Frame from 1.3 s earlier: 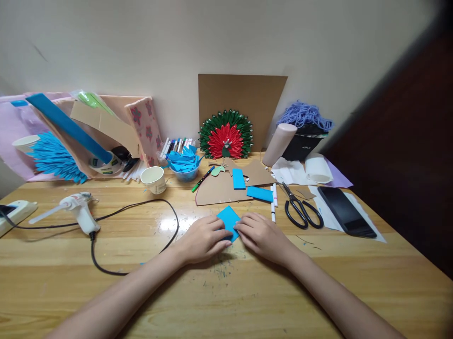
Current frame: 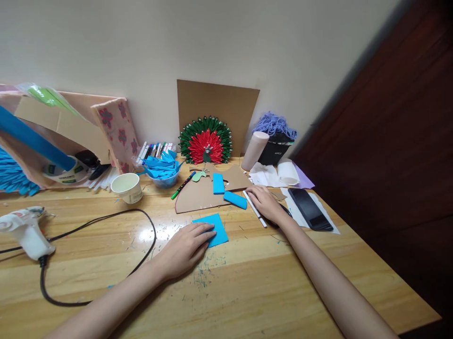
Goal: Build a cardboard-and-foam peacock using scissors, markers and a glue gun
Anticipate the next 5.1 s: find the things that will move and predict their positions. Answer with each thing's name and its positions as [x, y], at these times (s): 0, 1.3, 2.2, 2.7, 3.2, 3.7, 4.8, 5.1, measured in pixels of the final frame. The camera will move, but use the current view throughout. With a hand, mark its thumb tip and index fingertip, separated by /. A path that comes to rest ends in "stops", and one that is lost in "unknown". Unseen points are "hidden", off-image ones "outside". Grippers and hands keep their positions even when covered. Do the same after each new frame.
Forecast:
folded blue paper square: [212, 230] [200, 248] [200, 248] [198, 250] [202, 258] [208, 252] [206, 235] [204, 236]
white marker with red band and tip: hidden [212, 227] [235, 213] [214, 241] [228, 231] [231, 233] [241, 242] [241, 245]
small white marker cap: hidden [202, 228] [182, 216] [171, 210] stops
left hand: [207, 244]/[220, 235] [206, 235]/[207, 221] [173, 224]/[170, 219] [199, 231]/[192, 230] [202, 236]/[197, 247] [200, 237]/[198, 238] [206, 245]/[213, 227] [207, 246]/[214, 227]
right hand: [250, 193]/[245, 193] [222, 227]/[221, 229] [236, 218]/[223, 210] [211, 264]/[207, 241] [219, 248]/[220, 227] [217, 238]/[223, 231] [220, 241]/[222, 240] [220, 243]/[221, 243]

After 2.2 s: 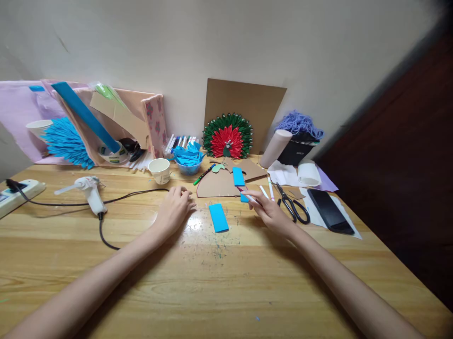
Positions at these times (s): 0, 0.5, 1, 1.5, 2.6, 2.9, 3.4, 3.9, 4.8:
folded blue paper square: [219, 218] [221, 220] [226, 222] [229, 222] [227, 210] stops
white marker with red band and tip: [253, 199] [231, 221] [246, 211] [247, 216] [256, 225] [256, 228] [257, 229] [256, 226] [266, 227]
small white marker cap: [202, 199] [193, 193] stops
left hand: [196, 203]/[193, 199] [218, 212]/[212, 211] [222, 214]/[217, 222] [219, 216]/[217, 217] [223, 224]/[230, 210] stops
right hand: [253, 203]/[242, 195] [227, 239]/[225, 220] [237, 223]/[238, 208] [233, 219]/[239, 214] [236, 223]/[238, 222] [236, 224]/[237, 224] [237, 230]/[239, 230] [237, 221]/[239, 221] [243, 227]/[249, 228]

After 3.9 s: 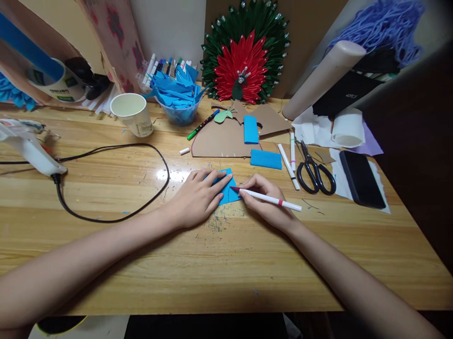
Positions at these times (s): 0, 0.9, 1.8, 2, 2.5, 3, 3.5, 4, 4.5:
white marker with red band and tip: [268, 199] [281, 202] [265, 208] [263, 209] [273, 201] [259, 207] [262, 212] [259, 203] [274, 204]
left hand: [224, 196]/[235, 177] [224, 195]/[235, 177] [221, 190]/[236, 179] [223, 192]/[238, 180] [218, 192]/[234, 186] stops
right hand: [241, 191]/[243, 191] [248, 198]/[257, 201] [238, 202]/[238, 199] [235, 205]/[238, 205] [242, 197]/[246, 197] [235, 198]/[237, 198] [236, 210]/[239, 212] [235, 196]/[239, 198] [242, 201]/[251, 207]

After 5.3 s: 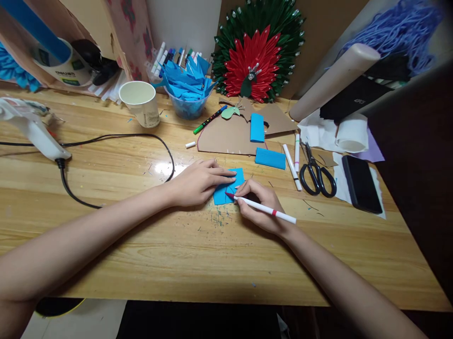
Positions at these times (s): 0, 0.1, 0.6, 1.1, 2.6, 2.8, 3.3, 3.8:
white marker with red band and tip: [262, 208] [263, 210] [267, 210] [283, 191] [276, 195] [275, 199] [279, 193] [281, 196]
right hand: [238, 201]/[240, 200] [238, 203]/[241, 204] [239, 205]/[243, 206] [263, 177]/[256, 171] [250, 189]/[250, 190] [248, 196]/[250, 198] [252, 189]/[253, 192] [254, 187]/[257, 191]

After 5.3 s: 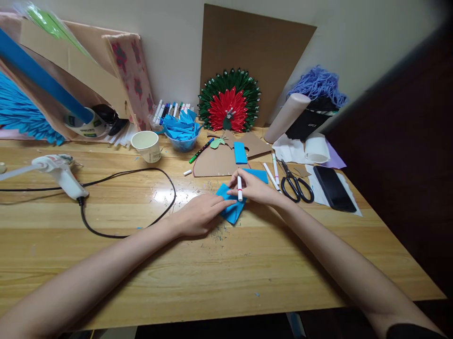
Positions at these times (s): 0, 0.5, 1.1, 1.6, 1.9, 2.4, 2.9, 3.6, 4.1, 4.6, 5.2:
folded blue paper square: [231, 204] [225, 201] [233, 195] [235, 204] [231, 204] [230, 201] [228, 204] [228, 204] [229, 205] stops
white marker with red band and tip: [239, 187] [247, 203] [252, 195] [276, 212] [261, 215] [275, 213] [266, 216] [266, 223] [268, 214] [272, 216] [282, 206]
left hand: [217, 216]/[236, 204] [227, 219]/[228, 206] [214, 201]/[221, 202] [223, 210]/[231, 200] [224, 209]/[230, 201] [226, 212]/[226, 206] [228, 229]/[233, 217] [225, 217]/[232, 214] [225, 217]/[233, 213] [225, 216]/[233, 213] [229, 224]/[235, 211]
right hand: [229, 194]/[234, 183] [236, 199]/[247, 195] [242, 193]/[251, 190] [256, 199]/[256, 201] [238, 213]/[235, 212] [248, 207]/[248, 206] [244, 211]/[244, 208] [244, 218]/[244, 218] [245, 209]/[247, 208] [248, 211]/[252, 213] [256, 194]/[256, 197]

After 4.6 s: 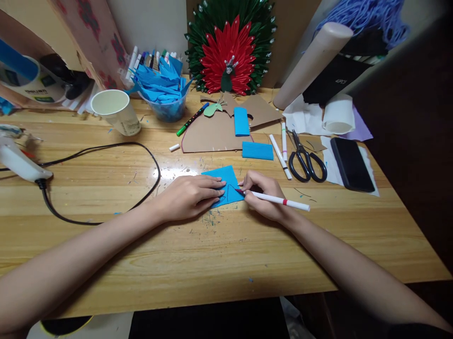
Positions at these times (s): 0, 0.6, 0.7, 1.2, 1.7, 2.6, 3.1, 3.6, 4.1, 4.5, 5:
folded blue paper square: [224, 186] [226, 185] [224, 185] [226, 180] [224, 175] [220, 182] stops
white marker with red band and tip: [274, 200] [288, 188] [276, 186] [256, 181] [264, 190] [253, 193] [253, 202] [247, 195] [249, 200] [251, 200] [248, 197]
left hand: [216, 200]/[227, 195] [221, 209]/[230, 193] [224, 215]/[230, 197] [221, 205]/[222, 192] [221, 184]/[217, 165] [215, 192]/[210, 183] [214, 200]/[217, 178] [207, 182]/[215, 179] stops
right hand: [245, 193]/[249, 195] [256, 174]/[256, 177] [253, 168]/[249, 166] [235, 173]/[242, 169] [235, 185]/[249, 175] [230, 189]/[248, 181] [229, 196]/[225, 190] [224, 193]/[224, 193] [226, 200]/[226, 202] [226, 204]/[228, 205] [226, 193]/[224, 193]

